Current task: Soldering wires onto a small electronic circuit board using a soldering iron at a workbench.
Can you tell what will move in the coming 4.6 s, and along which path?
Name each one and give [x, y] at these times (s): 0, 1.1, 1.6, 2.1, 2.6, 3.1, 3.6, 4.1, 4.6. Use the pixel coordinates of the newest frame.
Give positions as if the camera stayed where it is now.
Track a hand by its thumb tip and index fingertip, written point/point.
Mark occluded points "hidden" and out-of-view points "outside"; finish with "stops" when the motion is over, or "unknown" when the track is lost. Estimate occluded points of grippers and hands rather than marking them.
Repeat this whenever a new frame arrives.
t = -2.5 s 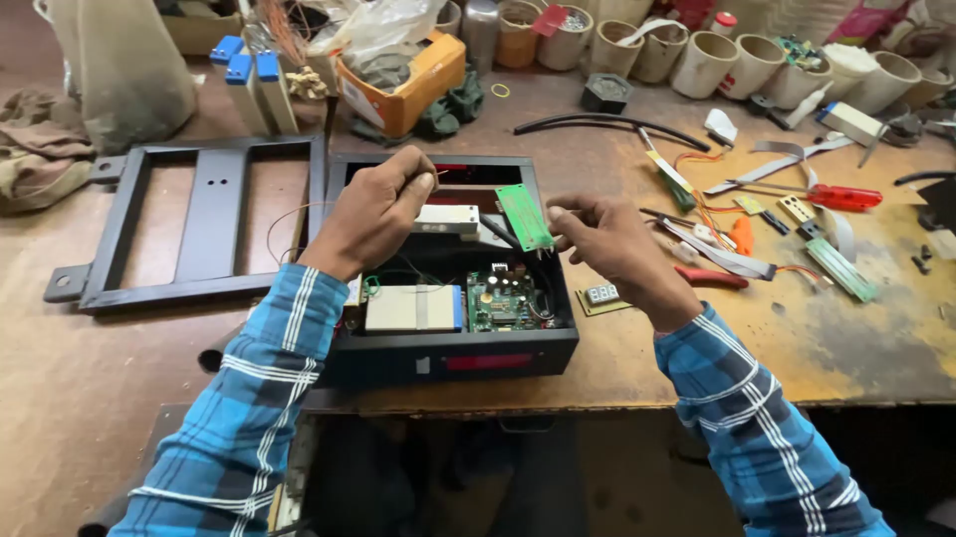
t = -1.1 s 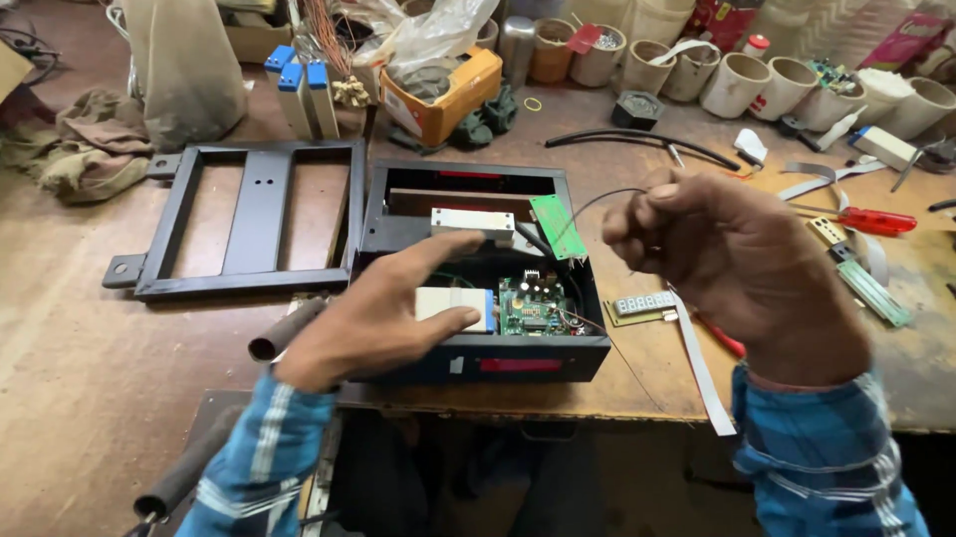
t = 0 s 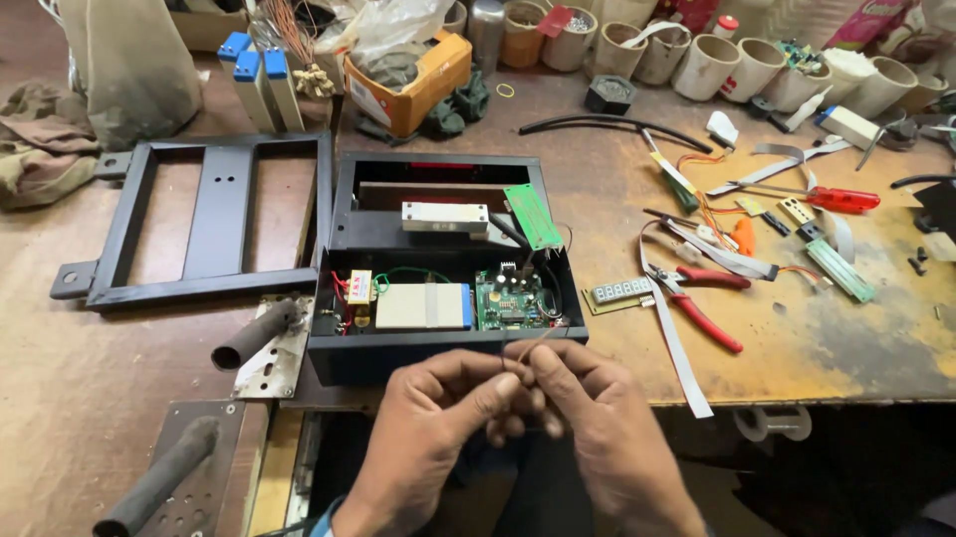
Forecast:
thin brown and black wire pair with white connector: [530, 352] [515, 364] [531, 391] [506, 382] [510, 379] [494, 366] [501, 352] [500, 352] [483, 334]
left hand: [506, 387]/[518, 380] [505, 379]/[511, 381] [521, 414]/[524, 411] [491, 382]/[497, 385] [498, 392]/[494, 381] [487, 383]/[488, 383] [491, 384]/[495, 391] [485, 372]/[485, 375] [471, 353]/[465, 366]
right hand: [542, 361]/[512, 361] [507, 338]/[510, 321] [507, 282]/[526, 260] [538, 365]/[522, 383] [563, 328]/[560, 312] [525, 291]/[540, 269] [556, 263]/[567, 262] [518, 337]/[511, 338] [495, 309]/[497, 299]

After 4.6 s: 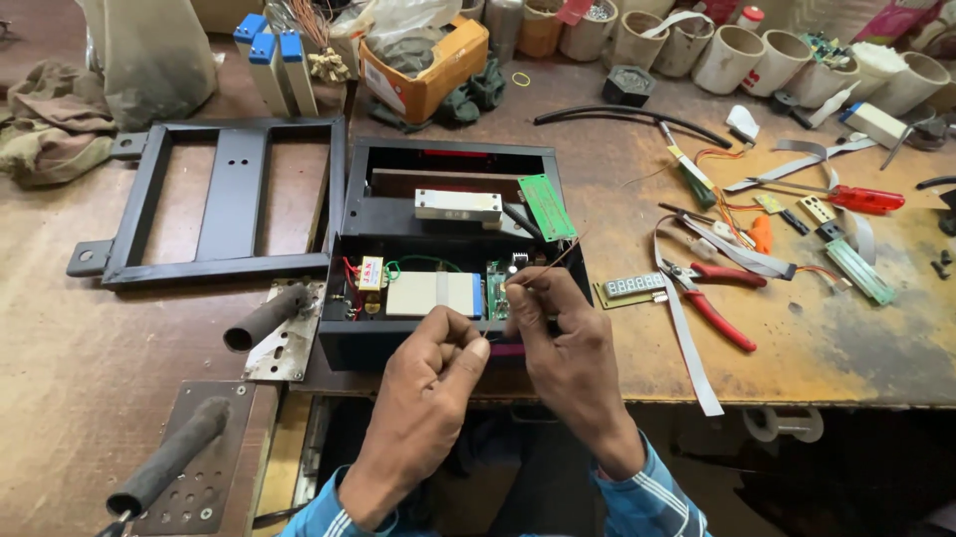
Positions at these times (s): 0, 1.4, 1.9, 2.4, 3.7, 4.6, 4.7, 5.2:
thin brown and black wire pair with white connector: [494, 322] [496, 323] [479, 329] [470, 319] [477, 317] [474, 305] [460, 306] [463, 318]
left hand: [482, 341]/[476, 354] [481, 340]/[487, 341] [476, 353]/[489, 346] [455, 328]/[465, 349] [466, 342]/[471, 339] [463, 329]/[464, 321] [454, 326]/[462, 323] [448, 320]/[457, 325]
right hand: [507, 297]/[510, 287] [511, 301]/[506, 302] [486, 303]/[478, 301] [483, 339]/[480, 311] [474, 290]/[472, 279] [560, 226]/[576, 219] [596, 261]/[588, 275] [489, 312]/[482, 316]

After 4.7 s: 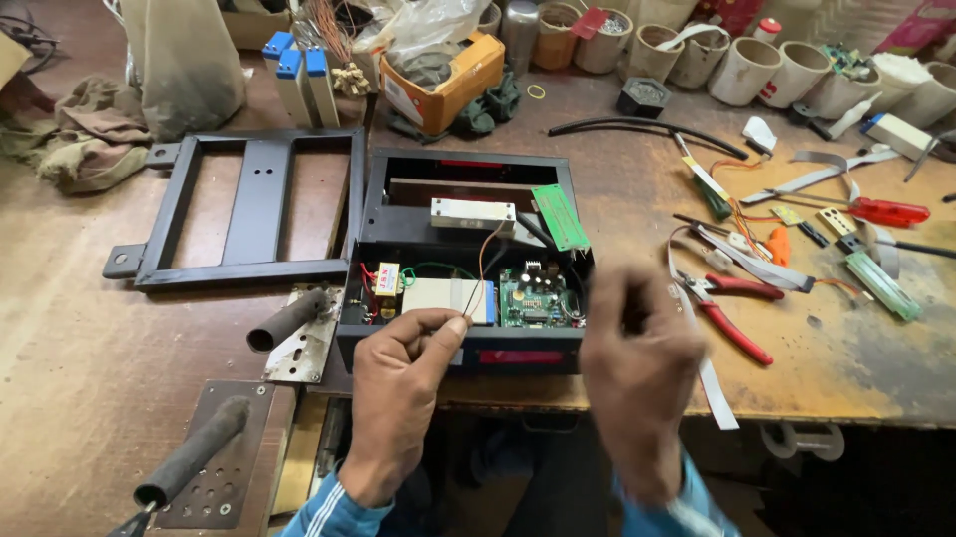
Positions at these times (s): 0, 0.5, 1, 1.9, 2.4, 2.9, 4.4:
thin brown and black wire pair with white connector: [469, 309] [472, 320] [463, 316] [514, 341] [488, 317] [479, 317] [485, 337]
left hand: [463, 328]/[471, 326] [457, 322]/[466, 327] [445, 312]/[449, 315] [502, 347]/[508, 359] [475, 332]/[485, 337] [469, 333]/[476, 333] [480, 348]/[482, 347]
right hand: [602, 265]/[595, 279] [497, 314]/[491, 318] [501, 316]/[485, 326] [505, 251]/[545, 226] [511, 292]/[499, 304] [503, 277]/[502, 275] [490, 276]/[497, 249]

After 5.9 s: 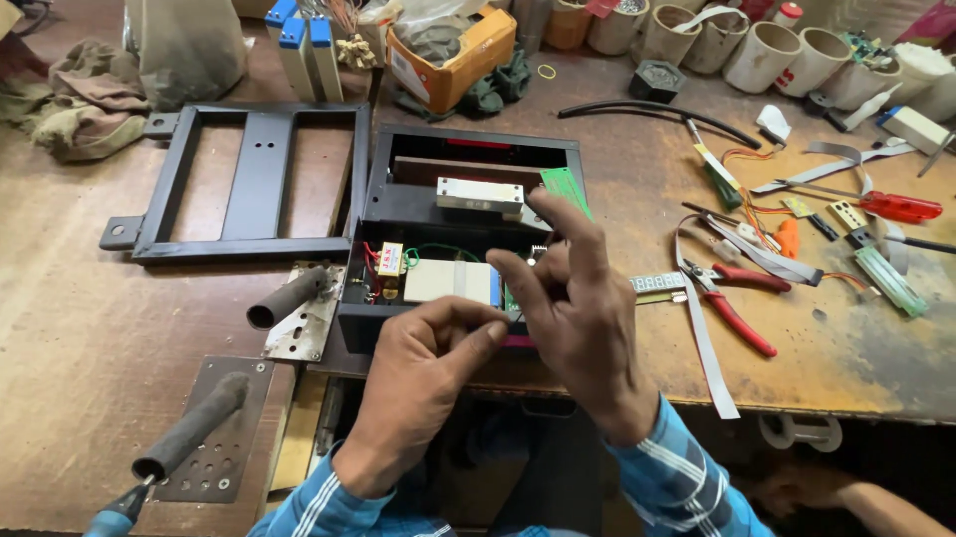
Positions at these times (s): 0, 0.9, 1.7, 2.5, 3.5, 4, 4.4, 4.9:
thin brown and black wire pair with white connector: [505, 324] [496, 315] [504, 321] [486, 316] [485, 338] [470, 316] [462, 331] [455, 342]
left hand: [505, 330]/[506, 321] [490, 320]/[495, 312] [496, 326]/[500, 323] [476, 322]/[486, 323] [484, 338]/[490, 333] [468, 320]/[474, 319] [470, 320]/[477, 317] [475, 329]/[482, 324]
right hand: [497, 260]/[549, 194] [520, 283]/[528, 284] [513, 254]/[540, 214] [512, 297]/[500, 297] [521, 224]/[550, 186] [494, 311]/[491, 302] [488, 293]/[488, 275] [496, 256]/[507, 208]

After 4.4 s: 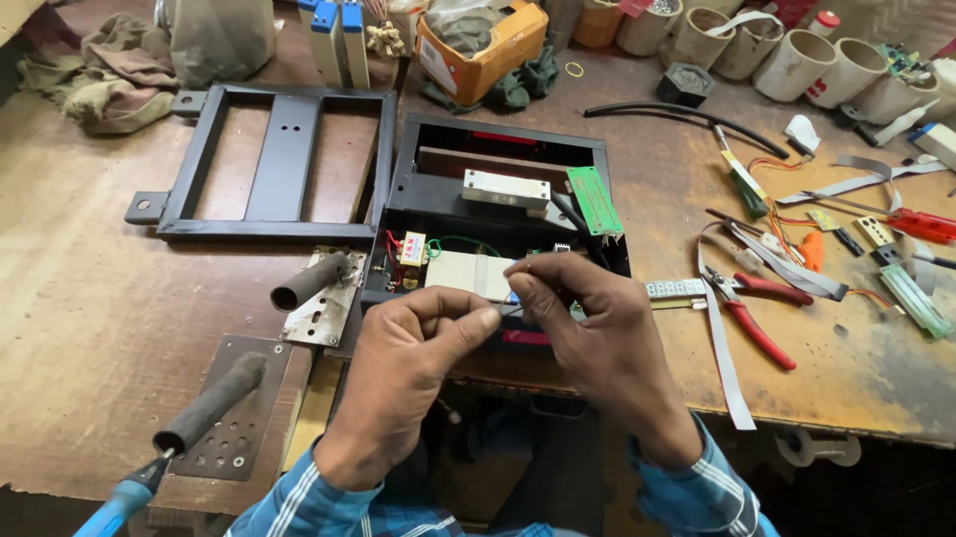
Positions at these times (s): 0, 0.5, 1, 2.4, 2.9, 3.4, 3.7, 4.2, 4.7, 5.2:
thin brown and black wire pair with white connector: [485, 325] [477, 336] [472, 318] [453, 329] [466, 333] [454, 312] [463, 292] [476, 239] [508, 209] [505, 220]
small green circuit board: [595, 201] [595, 201] [595, 201] [595, 201] [595, 201] [595, 201] [589, 200] [600, 170] [665, 179] [595, 300]
black metal scale enclosure with electronics: [502, 237] [502, 237] [502, 237] [502, 237] [502, 237] [502, 237] [504, 236] [516, 192] [533, 166] [536, 175]
left hand: [494, 315]/[500, 311] [498, 324]/[505, 319] [486, 311]/[491, 307] [475, 312]/[485, 309] [483, 317]/[493, 312] [466, 308]/[455, 305] [478, 280]/[470, 276] [493, 229]/[485, 225] [522, 193]/[514, 192] [526, 207]/[517, 202]
right hand: [515, 288]/[515, 270] [524, 251]/[539, 203] [498, 311]/[501, 298] [655, 216]/[622, 233] [508, 318]/[502, 318] [622, 195]/[632, 181] [574, 244]/[581, 192] [601, 197]/[609, 173] [671, 228]/[684, 193] [603, 344]/[612, 303]

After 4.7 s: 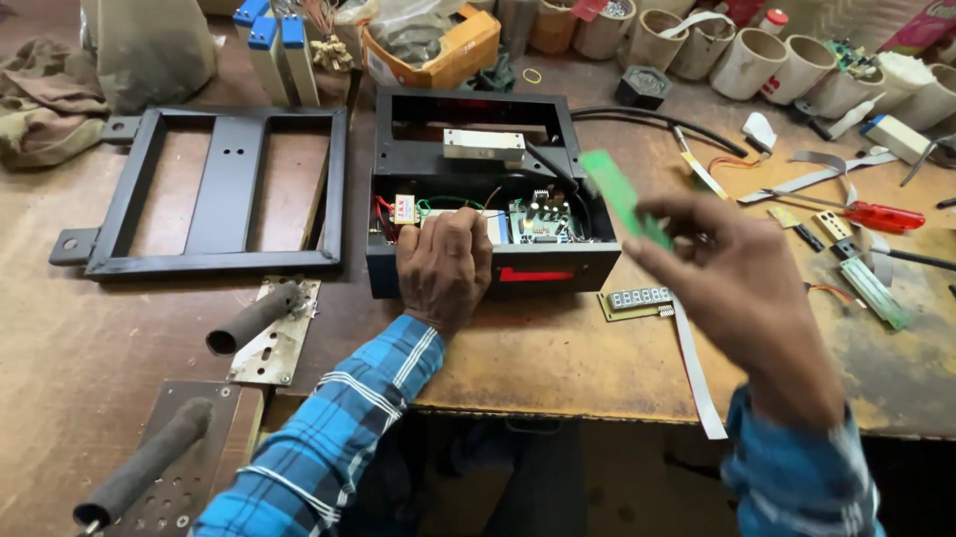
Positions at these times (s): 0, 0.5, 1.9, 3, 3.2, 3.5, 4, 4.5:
thin brown and black wire pair with white connector: [466, 236] [465, 247] [369, 351] [422, 350] [420, 350] [394, 360] [391, 276] [419, 215]
small green circuit board: [624, 201] [560, 333] [448, 305] stops
black metal scale enclosure with electronics: [488, 191] [491, 201] [538, 196] stops
left hand: [480, 218]/[472, 217] [485, 232]/[475, 228] [382, 332]/[383, 348] [436, 342]/[429, 350] [430, 347]/[427, 352] [395, 353]/[389, 361] [390, 257]/[384, 258] [428, 264]/[433, 246]
right hand: [634, 251]/[646, 212] [572, 377]/[580, 330] [433, 342]/[461, 312] [465, 347]/[464, 348] [464, 346]/[471, 355] [508, 322]/[508, 344] [385, 493]/[393, 483] [486, 475]/[485, 476]

